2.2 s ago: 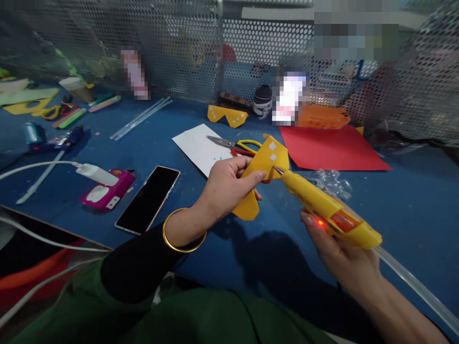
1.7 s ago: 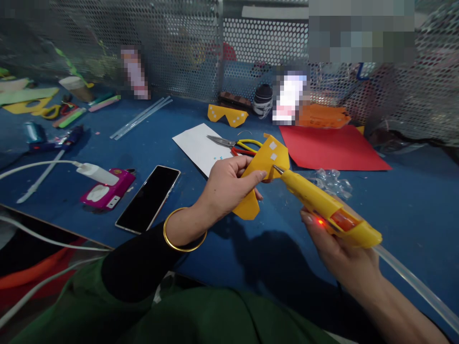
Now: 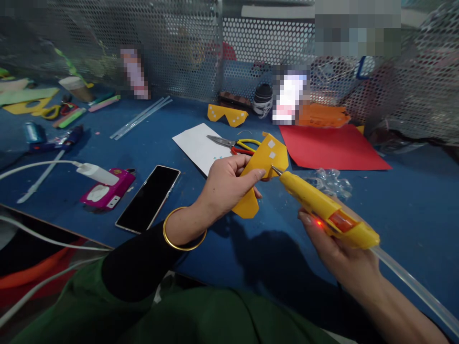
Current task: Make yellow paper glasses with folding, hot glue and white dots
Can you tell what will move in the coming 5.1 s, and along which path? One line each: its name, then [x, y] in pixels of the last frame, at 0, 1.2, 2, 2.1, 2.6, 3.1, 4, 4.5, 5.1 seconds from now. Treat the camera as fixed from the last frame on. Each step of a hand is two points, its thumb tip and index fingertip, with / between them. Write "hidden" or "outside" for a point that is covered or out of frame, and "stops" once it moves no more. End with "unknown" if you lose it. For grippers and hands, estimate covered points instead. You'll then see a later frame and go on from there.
yellow paper glasses: [259, 170] [249, 159] [195, 122] [185, 118] [174, 113] [179, 113] [189, 120] [242, 160] [249, 163]
yellow hot glue gun: [330, 211] hidden [330, 172] stops
small white paper diamond: hidden hidden hidden hidden hidden hidden [227, 141] [270, 160] [270, 161]
left hand: [269, 172]/[266, 173] [257, 160]/[258, 159] [200, 121]/[203, 123] [192, 116]/[193, 118] [179, 109]/[181, 111] [183, 111]/[188, 114] [195, 118]/[196, 119] [248, 162]/[250, 162] [249, 168]/[241, 161]

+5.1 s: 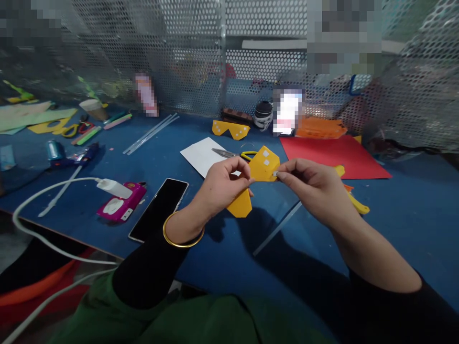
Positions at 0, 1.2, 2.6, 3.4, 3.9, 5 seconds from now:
small white paper diamond: [275, 174] [278, 174] [280, 177] [268, 181] [267, 182] hidden
left hand: [256, 180]/[248, 175] [267, 181]/[264, 184] [264, 185]/[257, 181] [264, 182]/[265, 185] [266, 183]/[264, 186] [268, 182]/[262, 188]
right hand: [278, 173]/[277, 177] [283, 172]/[280, 173] [281, 175]/[280, 179] [274, 180]/[273, 183] [272, 180]/[274, 183] [270, 181]/[274, 186]

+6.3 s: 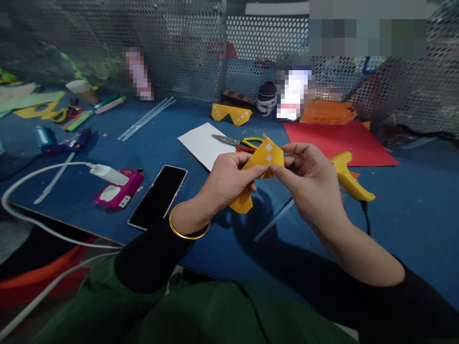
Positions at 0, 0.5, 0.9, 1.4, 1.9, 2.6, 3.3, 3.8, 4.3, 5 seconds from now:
left hand: [271, 167]/[266, 174] [269, 169]/[266, 175] [266, 167]/[263, 175] [263, 165]/[263, 173] [265, 165]/[263, 171] [267, 158]/[266, 166] [266, 159]/[266, 168] [267, 159]/[265, 168] [268, 160]/[265, 168] [259, 153]/[262, 161]
right hand: [268, 165]/[282, 151] [268, 165]/[281, 152] [267, 163]/[282, 151] [274, 159]/[283, 152] [267, 161]/[280, 153] [271, 158]/[281, 150] [268, 157]/[278, 151] [269, 157]/[280, 150] [272, 154]/[282, 150] [317, 134]/[313, 155]

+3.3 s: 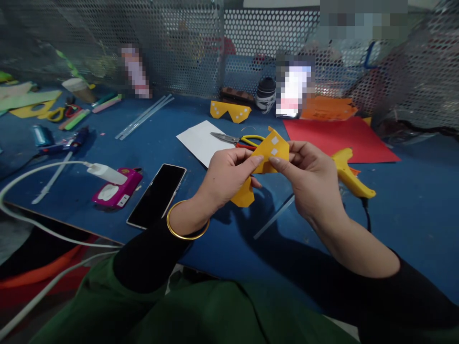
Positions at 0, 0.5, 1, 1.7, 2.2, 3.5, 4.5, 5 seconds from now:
yellow paper glasses: [260, 163] [259, 164] [260, 164] [253, 160] [250, 157] [252, 157] stops
left hand: [265, 156]/[265, 165] [267, 156]/[264, 165] [268, 157]/[265, 166] [258, 149]/[261, 158] [253, 147]/[257, 156] [256, 148]/[260, 157] [256, 149]/[260, 158] [257, 149]/[263, 155]
right hand: [268, 154]/[278, 148] [268, 154]/[279, 147] [272, 151]/[282, 146] [317, 129]/[313, 152] [295, 140]/[298, 144] [295, 140]/[305, 135] [305, 135]/[299, 149] [291, 142]/[294, 144]

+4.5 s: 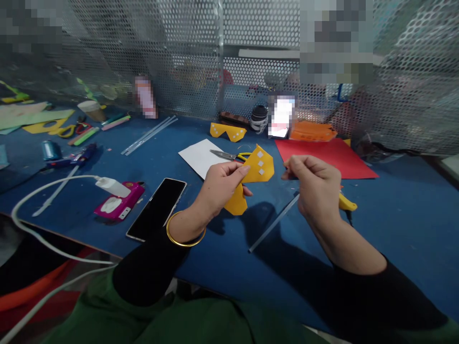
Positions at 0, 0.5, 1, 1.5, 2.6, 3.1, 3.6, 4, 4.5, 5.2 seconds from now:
yellow paper glasses: [248, 175] [248, 175] [249, 176] [253, 180] [256, 187] [253, 187] [256, 196] [262, 176] [272, 162] [268, 163]
small white paper diamond: [262, 172] [262, 172] [262, 173] hidden [271, 189] [270, 188] [270, 198] [281, 186] [289, 174] [285, 175]
left hand: [251, 167]/[254, 174] [251, 167]/[257, 172] [251, 167]/[256, 173] [256, 171]/[260, 178] [263, 180]/[262, 189] [261, 179]/[260, 188] [261, 189]/[257, 201] [247, 161]/[242, 147] [245, 160]/[243, 160] [244, 165]/[239, 159]
right hand: [291, 155]/[287, 167] [280, 161]/[283, 163] [284, 159]/[286, 159] [258, 174]/[265, 163] [269, 165]/[277, 159] [275, 163]/[271, 161] [271, 177]/[266, 182] [283, 165]/[289, 179] [297, 155]/[297, 167] [295, 157]/[295, 169]

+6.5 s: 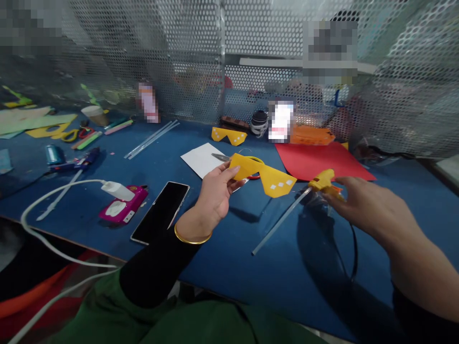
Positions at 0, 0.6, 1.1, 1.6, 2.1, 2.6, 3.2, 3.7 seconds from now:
yellow paper glasses: [261, 172] [265, 182] [265, 179] [267, 182] [270, 190] [270, 192] stops
yellow hot glue gun: [325, 182] [323, 184] [334, 180] hidden [265, 190] [269, 190] stops
small white paper diamond: [273, 187] [273, 201] [274, 196] [274, 201] [279, 211] hidden hidden hidden
left hand: [239, 167]/[237, 160] [244, 171]/[247, 169] [242, 169]/[246, 165] [246, 172]/[249, 171] [257, 180]/[256, 177] [260, 183]/[260, 180] [263, 186]/[260, 180] [263, 186]/[260, 181]
right hand: [324, 192]/[335, 185] [333, 200]/[330, 191] [337, 192]/[338, 177] [347, 185]/[345, 172] [297, 212]/[291, 208] [293, 213]/[289, 209] stops

